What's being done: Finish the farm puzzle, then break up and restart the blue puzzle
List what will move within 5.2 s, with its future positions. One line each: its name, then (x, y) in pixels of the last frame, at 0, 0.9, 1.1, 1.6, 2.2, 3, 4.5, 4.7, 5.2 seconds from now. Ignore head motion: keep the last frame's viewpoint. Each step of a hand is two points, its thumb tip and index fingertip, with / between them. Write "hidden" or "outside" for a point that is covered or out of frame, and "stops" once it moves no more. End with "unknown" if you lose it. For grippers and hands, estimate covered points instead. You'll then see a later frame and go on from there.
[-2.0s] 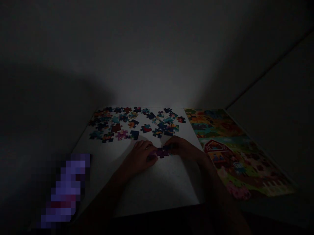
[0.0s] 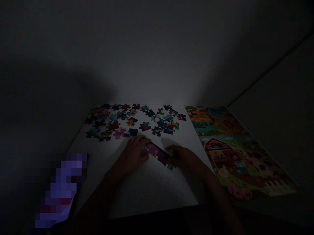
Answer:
purple strip of joined puzzle pieces: (161, 155) (169, 163) stops
dark blue corner puzzle piece: (132, 133) (132, 133) (132, 133) (132, 133) (132, 133) (132, 133) (142, 170) (140, 174) (145, 177)
left hand: (144, 152)/(151, 142) (159, 165)/(162, 150) (161, 164)/(164, 148) (146, 143)/(150, 144) (151, 133)/(153, 129) (170, 153)/(173, 147) (139, 174)/(144, 162) (139, 182)/(136, 167) (138, 182)/(141, 168)
right hand: (168, 159)/(165, 150) (169, 124)/(165, 122) (171, 123)/(168, 121) (177, 123)/(173, 121) (173, 130)/(171, 120) (171, 126)/(171, 120) (170, 157)/(167, 152) (170, 157)/(167, 153) (177, 165)/(172, 160)

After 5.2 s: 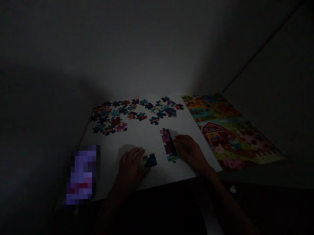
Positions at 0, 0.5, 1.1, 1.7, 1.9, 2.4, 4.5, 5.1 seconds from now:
dark blue corner puzzle piece: (150, 160) (170, 168) (177, 165) (177, 164) (177, 164) (176, 164) hidden hidden
left hand: (145, 165)/(146, 153) (165, 172)/(168, 162) (173, 172)/(173, 166) (173, 172)/(174, 165) (173, 171)/(174, 164) (174, 172)/(171, 159) (142, 127)/(145, 123) (150, 122)/(152, 119)
right hand: (177, 147)/(173, 143) (182, 160)/(177, 156) (181, 163)/(177, 158) (182, 163)/(177, 158) (181, 163)/(177, 158) (180, 165)/(177, 158) (172, 114)/(173, 109) (173, 118)/(175, 114)

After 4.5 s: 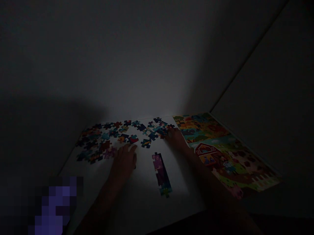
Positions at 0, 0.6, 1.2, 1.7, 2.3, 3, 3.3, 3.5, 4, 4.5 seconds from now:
navy puzzle piece: hidden hidden (166, 133) (169, 133) (173, 134) stops
left hand: (134, 152)/(137, 146) (142, 146)/(144, 142) (142, 147)/(144, 146) (142, 152)/(146, 146) (143, 154)/(150, 149) stops

